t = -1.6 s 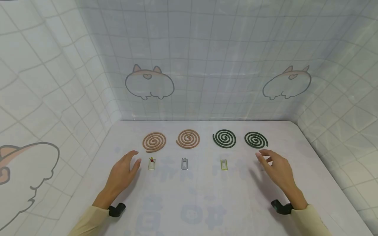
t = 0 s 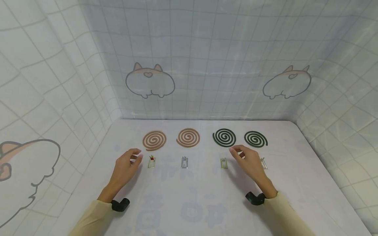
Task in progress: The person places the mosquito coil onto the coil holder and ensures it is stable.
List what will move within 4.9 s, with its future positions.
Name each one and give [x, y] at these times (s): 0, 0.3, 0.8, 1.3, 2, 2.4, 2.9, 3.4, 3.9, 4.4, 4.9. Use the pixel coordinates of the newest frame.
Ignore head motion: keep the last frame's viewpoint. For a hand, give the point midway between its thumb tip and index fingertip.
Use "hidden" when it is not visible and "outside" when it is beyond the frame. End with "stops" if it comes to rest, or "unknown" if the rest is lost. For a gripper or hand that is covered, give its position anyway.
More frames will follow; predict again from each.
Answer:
left hand: [135, 154] [134, 154] [134, 153] [133, 151] [132, 148] [132, 147] [132, 145] [133, 143] [133, 141] [134, 139] [136, 139]
right hand: [226, 150] [219, 150] [209, 149] [198, 146] [183, 144] [175, 143] [165, 142] [158, 144] [154, 143] [154, 140] [157, 139]

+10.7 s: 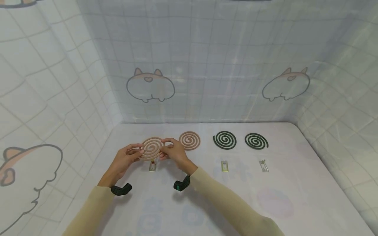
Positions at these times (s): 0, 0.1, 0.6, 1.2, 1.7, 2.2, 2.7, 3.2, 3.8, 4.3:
brown spiral mosquito coil: [152, 148] [151, 149] [152, 152] [152, 156] [153, 159] stops
left hand: [137, 149] [136, 150] [137, 152] [137, 156] [139, 158] stops
right hand: [154, 145] [153, 146] [154, 150] [153, 154] [154, 159] stops

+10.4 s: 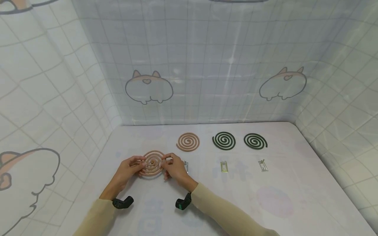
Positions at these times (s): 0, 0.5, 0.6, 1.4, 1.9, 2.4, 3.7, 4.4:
left hand: [139, 162] [139, 162] [139, 162] [139, 162] [140, 162] [140, 163] [134, 163] [130, 162]

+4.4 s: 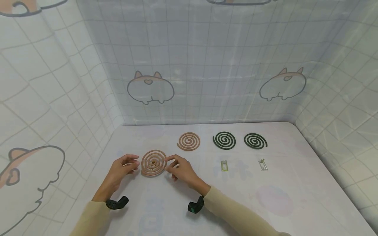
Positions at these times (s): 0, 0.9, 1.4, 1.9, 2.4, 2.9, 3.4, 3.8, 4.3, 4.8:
left hand: [132, 161] [138, 161] [143, 160] [149, 159] [156, 156] [162, 152] [165, 149] [167, 146] [169, 141] [173, 140]
right hand: [159, 166] [168, 163] [175, 159] [182, 156] [191, 151] [193, 148] [193, 145] stops

